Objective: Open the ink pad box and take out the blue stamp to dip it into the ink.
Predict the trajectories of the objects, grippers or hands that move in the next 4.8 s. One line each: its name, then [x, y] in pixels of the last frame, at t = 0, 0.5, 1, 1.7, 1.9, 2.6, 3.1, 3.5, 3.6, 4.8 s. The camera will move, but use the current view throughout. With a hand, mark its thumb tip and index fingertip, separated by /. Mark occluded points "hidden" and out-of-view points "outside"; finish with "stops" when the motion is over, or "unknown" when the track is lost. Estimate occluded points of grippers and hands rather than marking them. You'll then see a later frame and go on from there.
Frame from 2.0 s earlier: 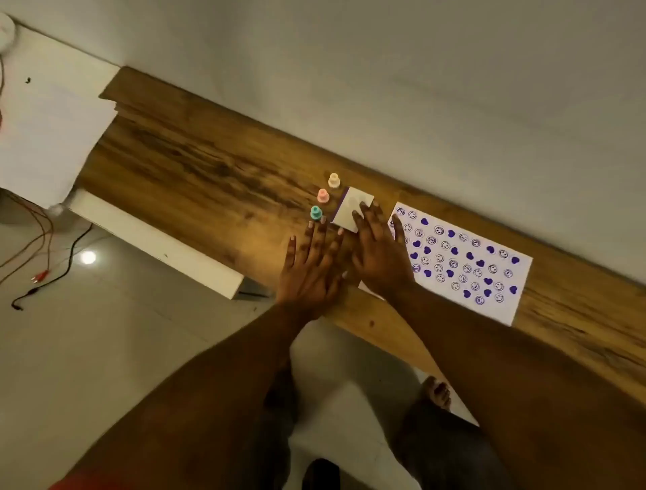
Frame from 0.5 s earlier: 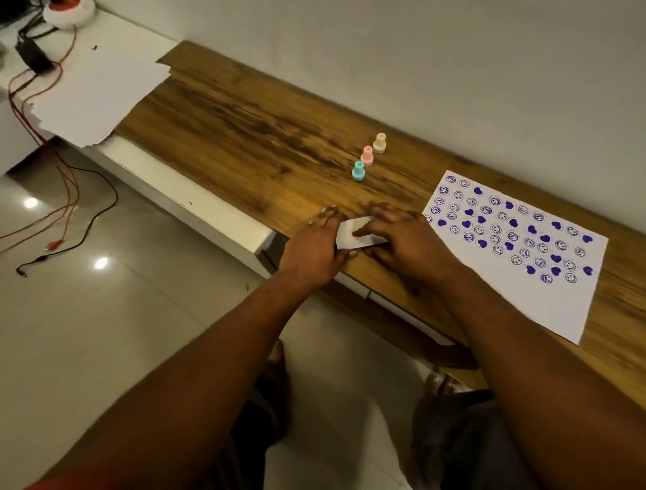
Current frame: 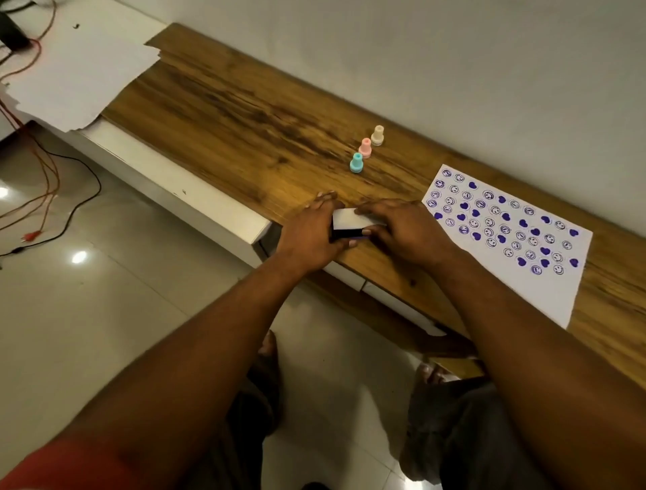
blue stamp: [356, 163] [356, 163] [356, 163] [356, 163] [353, 168] [342, 182] [345, 194] [358, 207] [359, 209] [361, 171]
blue stamp cap: hidden hidden hidden hidden hidden [333, 187] [338, 200] [321, 210] [323, 210] hidden
left hand: [357, 242]/[342, 205] [355, 241]/[331, 195] [354, 238]/[329, 193] [356, 241]/[325, 186] [356, 236]/[318, 181] [337, 188]/[326, 172] [340, 203]/[335, 186] [325, 216]/[320, 200] [325, 217]/[319, 199] [354, 236]/[343, 204]
right hand: [366, 227]/[359, 208] [365, 187]/[361, 191] [368, 183]/[363, 175] [359, 163]/[360, 139] [356, 165]/[353, 154] [343, 177]/[342, 176] [344, 194]/[344, 188] [357, 211]/[357, 198] [359, 211]/[359, 200] [361, 174]/[363, 160]

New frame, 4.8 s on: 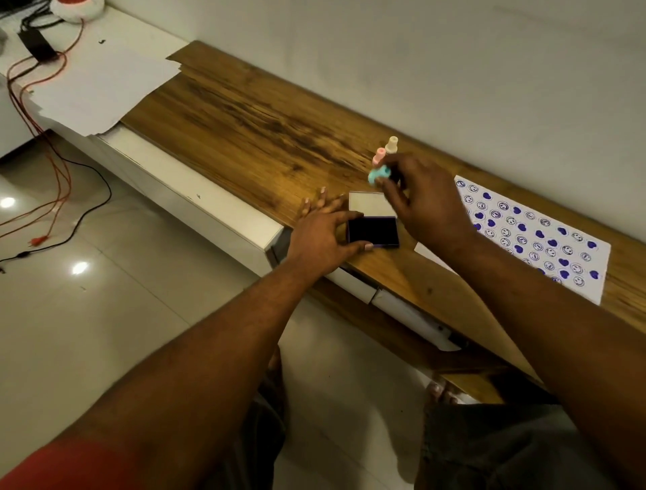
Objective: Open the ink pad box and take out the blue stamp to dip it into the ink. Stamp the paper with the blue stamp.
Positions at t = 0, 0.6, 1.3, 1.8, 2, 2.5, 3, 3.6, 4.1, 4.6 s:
blue stamp: [380, 175] [372, 224] [543, 229] [602, 281] [595, 284] [581, 284] [581, 284] outside [620, 259] [473, 206]
left hand: [369, 242]/[358, 210] [369, 243]/[358, 210] [451, 246]/[439, 202] [566, 342]/[560, 296] [561, 338]/[558, 295] [563, 338]/[557, 294] [568, 340]/[560, 296] [565, 340]/[559, 295] [566, 339]/[561, 294] [427, 223]/[409, 196]
right hand: [380, 176]/[382, 164] [371, 225]/[372, 217] [538, 229]/[538, 227] [598, 285]/[598, 278] [593, 287]/[594, 276] [581, 286]/[584, 274] [582, 285]/[586, 274] outside/[642, 270] [623, 257]/[607, 262] [469, 205]/[474, 198]

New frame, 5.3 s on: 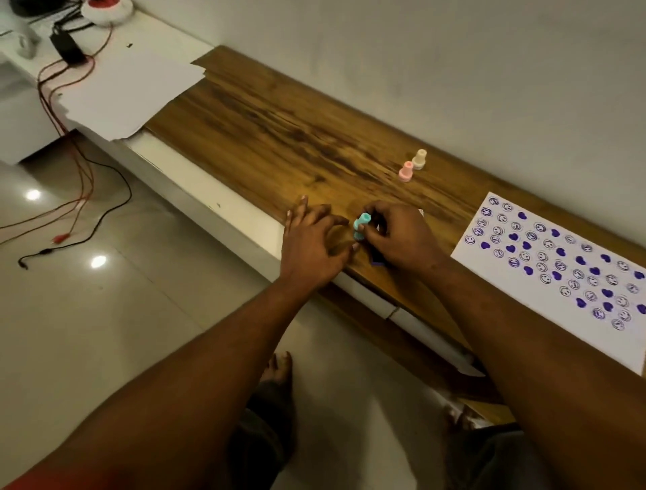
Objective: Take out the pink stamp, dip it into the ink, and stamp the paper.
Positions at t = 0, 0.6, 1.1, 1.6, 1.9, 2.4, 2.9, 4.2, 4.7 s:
blue stamp: [361, 221] [362, 226] [357, 209] [358, 193] stops
pink stamp: [406, 172] [406, 172] [406, 172] [406, 170] [406, 169] [393, 178] [407, 238] [412, 221] [413, 230]
pink stamp cap: hidden hidden hidden hidden hidden hidden [399, 243] [354, 231] hidden
left hand: [356, 242]/[344, 220] [361, 240]/[354, 224] [364, 239]/[347, 212] [365, 238]/[345, 210] [366, 237]/[344, 210] [378, 220]/[355, 193] [403, 252]/[398, 227] [369, 228]/[352, 205] [402, 260]/[388, 224]
right hand: [360, 223]/[359, 217] [361, 230]/[360, 224] [356, 208]/[361, 199] [359, 169]/[372, 152] [404, 170]/[412, 161] [390, 173]/[397, 176] [407, 238]/[407, 235] [409, 221]/[410, 211] [415, 232]/[415, 222]

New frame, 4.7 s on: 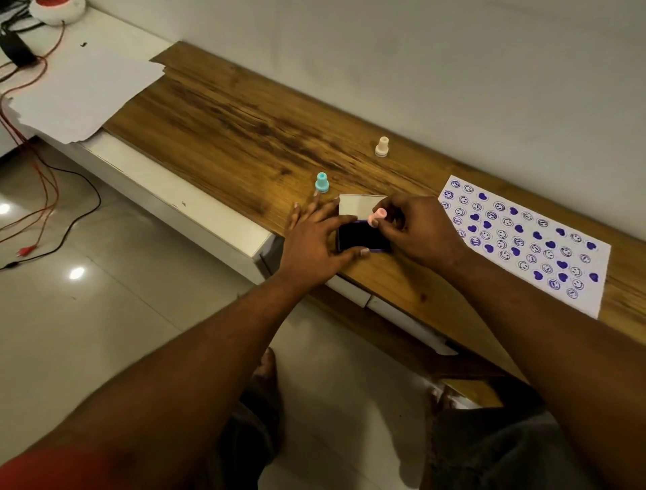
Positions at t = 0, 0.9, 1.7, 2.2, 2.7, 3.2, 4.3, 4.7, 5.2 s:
pink stamp: [376, 216] [363, 228] [583, 224] [617, 297] outside [600, 295] outside [563, 205] [355, 195]
left hand: [366, 246]/[352, 212] [359, 246]/[351, 212] [452, 275]/[437, 219] [589, 372]/[594, 313] [586, 374]/[592, 320] [592, 374]/[591, 319] [591, 372]/[590, 319] [531, 310]/[519, 276] [328, 228]/[309, 201]
right hand: [376, 218]/[377, 208] [362, 227]/[363, 221] [577, 220]/[574, 218] [610, 299]/[615, 291] outside [597, 296]/[603, 290] outside/[634, 258] [558, 200]/[553, 199] [349, 196]/[353, 189]

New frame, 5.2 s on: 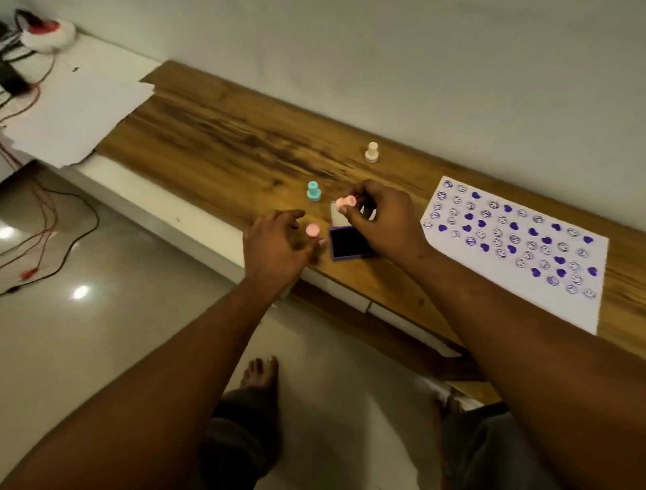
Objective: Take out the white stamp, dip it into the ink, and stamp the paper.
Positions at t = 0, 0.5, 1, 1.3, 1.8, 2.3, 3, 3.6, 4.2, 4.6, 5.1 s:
pink stamp: [346, 203] [316, 219] [314, 224] [313, 224] [307, 213] [301, 211] stops
white stamp: [371, 153] [371, 153] [371, 153] [371, 153] [371, 153] [371, 153] [375, 161] [375, 223] [363, 221] [354, 215] [363, 223]
white stamp cap: hidden hidden hidden hidden hidden hidden hidden [363, 230] [355, 227] [327, 232] [311, 232]
left hand: [323, 236]/[303, 211] [316, 229]/[303, 218] [315, 230]/[306, 219] [316, 233]/[306, 219] [311, 232]/[299, 213] [317, 231]/[289, 207] [314, 225]/[284, 202] [363, 247]/[348, 217] [361, 235]/[352, 217] [332, 239]/[322, 222] [317, 233]/[303, 217]
right hand: [341, 203]/[345, 196] [316, 222]/[313, 210] [312, 223]/[312, 217] [322, 228]/[317, 216] [306, 212]/[316, 204] [307, 187]/[321, 183] [377, 161]/[373, 152] [374, 222]/[376, 215] [361, 223]/[361, 218] [352, 220]/[350, 207] [360, 228]/[361, 214]

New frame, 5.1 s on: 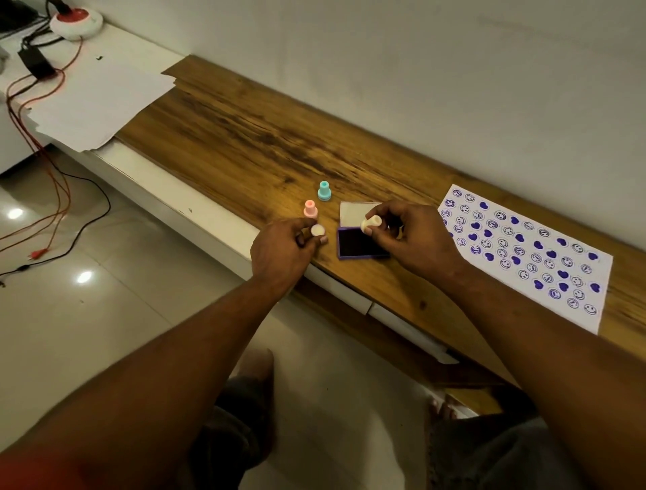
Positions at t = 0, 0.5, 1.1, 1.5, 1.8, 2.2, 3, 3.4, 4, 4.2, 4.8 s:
white stamp: [370, 224] [380, 223] [377, 155] [367, 240] [368, 241] [405, 208] outside [607, 287] [488, 237] [466, 235] [450, 224]
left hand: [324, 231]/[311, 215] [354, 242]/[338, 212] [364, 249]/[349, 213] [366, 249]/[348, 212] [365, 249]/[347, 213] [370, 249]/[349, 213] [558, 346]/[545, 289] [547, 315]/[525, 267] [476, 310]/[446, 259] [472, 309]/[447, 258] [460, 312]/[440, 266]
right hand: [367, 229]/[368, 216] [376, 225]/[377, 215] [381, 158]/[383, 144] [375, 239]/[372, 229] [374, 239]/[370, 231] [408, 206]/[396, 211] [639, 301]/[642, 300] [594, 288]/[599, 281] [480, 238]/[482, 230] [460, 235]/[461, 228] [447, 225]/[447, 222]

